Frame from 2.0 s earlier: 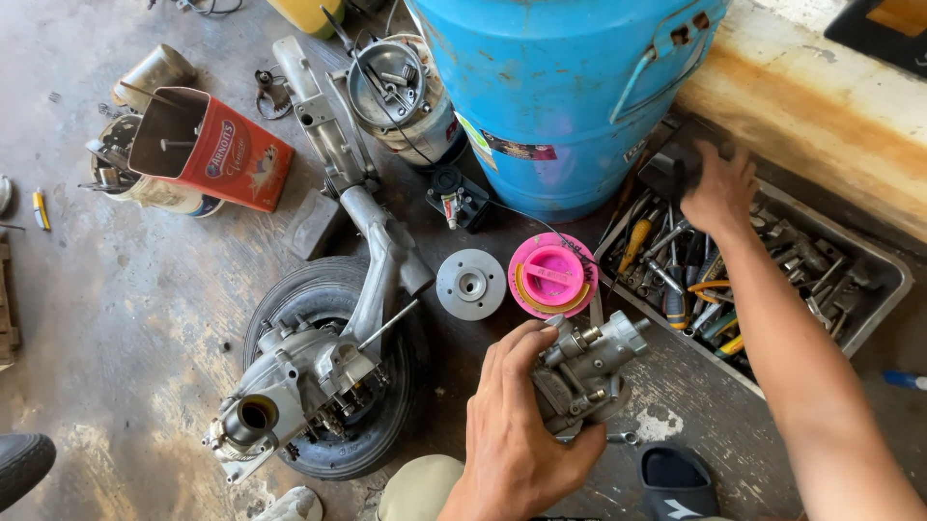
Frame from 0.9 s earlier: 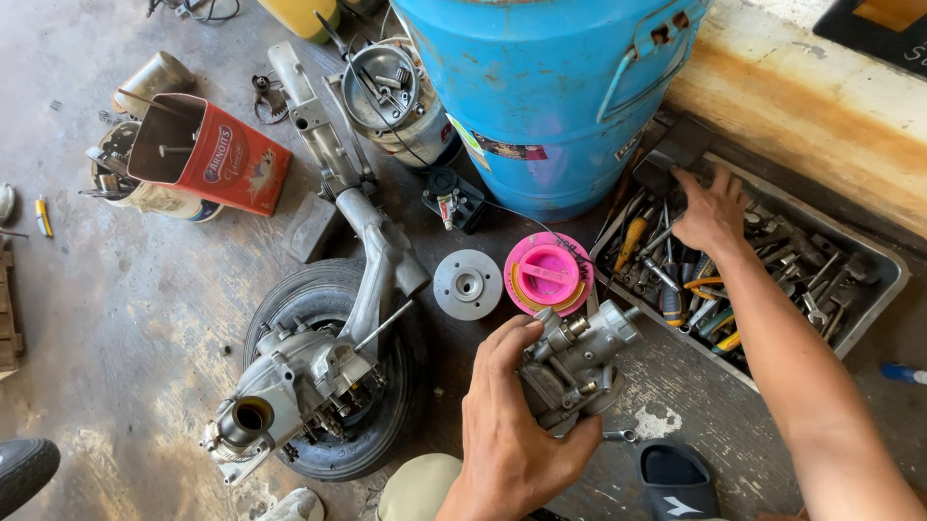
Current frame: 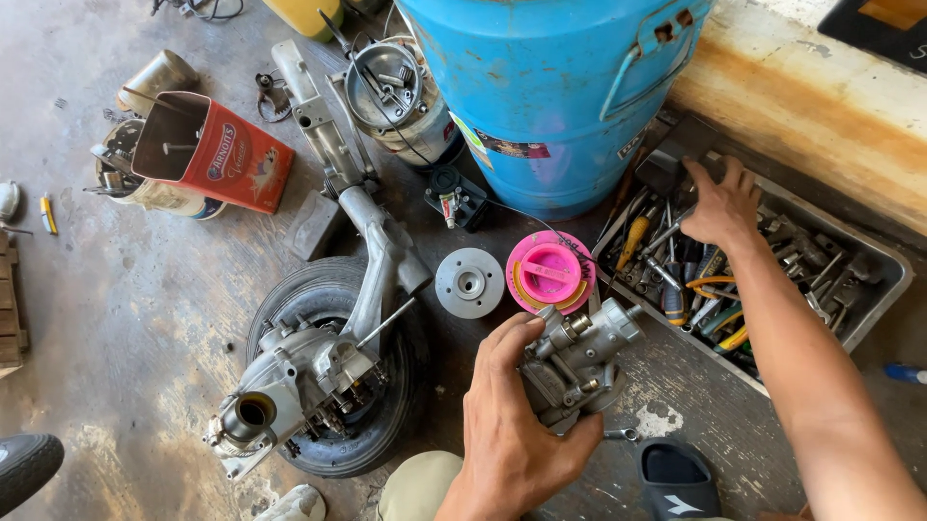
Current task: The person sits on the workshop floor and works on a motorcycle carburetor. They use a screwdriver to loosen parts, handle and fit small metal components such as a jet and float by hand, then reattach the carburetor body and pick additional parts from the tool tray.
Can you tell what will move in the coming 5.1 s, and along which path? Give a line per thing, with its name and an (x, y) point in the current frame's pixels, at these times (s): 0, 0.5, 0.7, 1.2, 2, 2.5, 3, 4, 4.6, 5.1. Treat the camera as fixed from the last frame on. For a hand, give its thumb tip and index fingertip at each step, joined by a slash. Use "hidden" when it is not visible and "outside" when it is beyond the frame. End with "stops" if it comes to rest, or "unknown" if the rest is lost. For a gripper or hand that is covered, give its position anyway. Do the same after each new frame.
silver metal carburetor: (575, 360) (584, 373) (597, 387) (596, 393) (579, 402) (587, 424) outside outside (474, 487) outside
silver combination wrench: (616, 434) (616, 434) (616, 434) (616, 434) (616, 434) (616, 434) (616, 434) (616, 434) (592, 407) (474, 437)
left hand: (591, 409)/(532, 321) (592, 418)/(549, 327) (593, 438)/(575, 334) (584, 446)/(571, 347) (590, 448)/(533, 353) (603, 475)/(544, 367) outside outside outside/(447, 453) outside
right hand: (708, 228)/(688, 159) (664, 294)/(646, 261) (659, 395)/(631, 316) (638, 406)/(625, 346) (720, 192)/(728, 146) (691, 345)/(663, 300) outside (614, 423)/(595, 397) (614, 405)/(592, 379) (486, 430)/(494, 415)

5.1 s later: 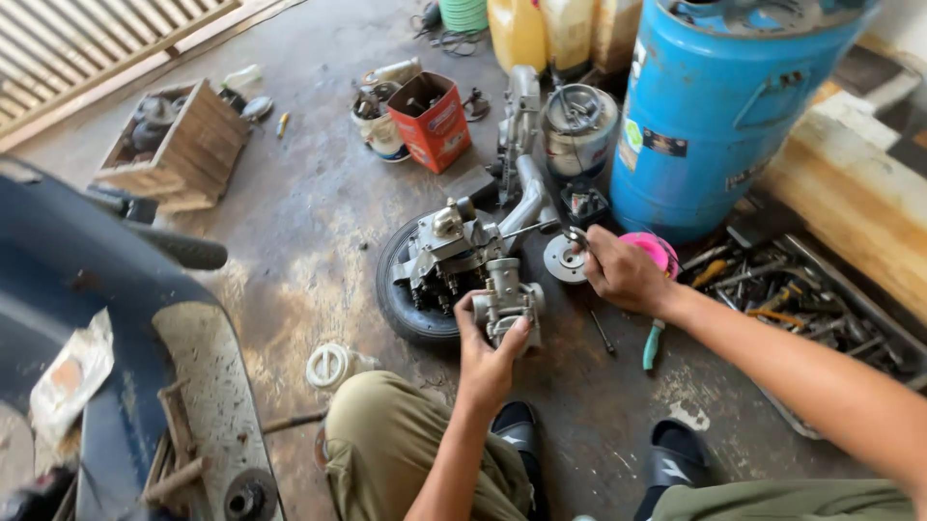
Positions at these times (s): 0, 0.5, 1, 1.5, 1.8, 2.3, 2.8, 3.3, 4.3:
silver metal carburetor: (508, 305) (356, 403) (333, 434) (360, 385) (369, 379) (375, 382) (364, 392) (375, 393) (379, 388)
silver combination wrench: (578, 240) (392, 389) (361, 431) (408, 391) (456, 390) (451, 393) (444, 398) (433, 367) (442, 351)
left hand: (523, 321)/(485, 294) (410, 412)/(337, 404) (376, 429)/(310, 438) (384, 386)/(344, 393) (396, 382)/(353, 381) (407, 391)/(315, 382) (397, 386)/(314, 398) (412, 402)/(319, 393) (420, 404)/(337, 374)
right hand: (578, 255)/(584, 254) (427, 380)/(406, 372) (377, 429)/(354, 418) (396, 392)/(373, 367) (410, 372)/(401, 357) (401, 384)/(393, 363) (395, 393)/(381, 370) (408, 391)/(382, 380) (414, 381)/(398, 375)

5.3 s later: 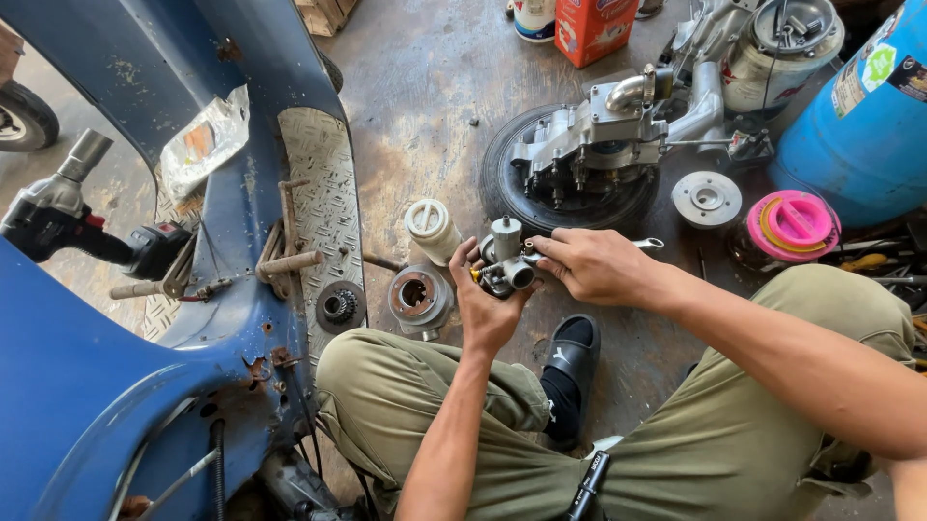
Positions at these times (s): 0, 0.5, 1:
right hand: (542, 261)/(531, 242) (533, 278)/(548, 256) (529, 278)/(558, 264)

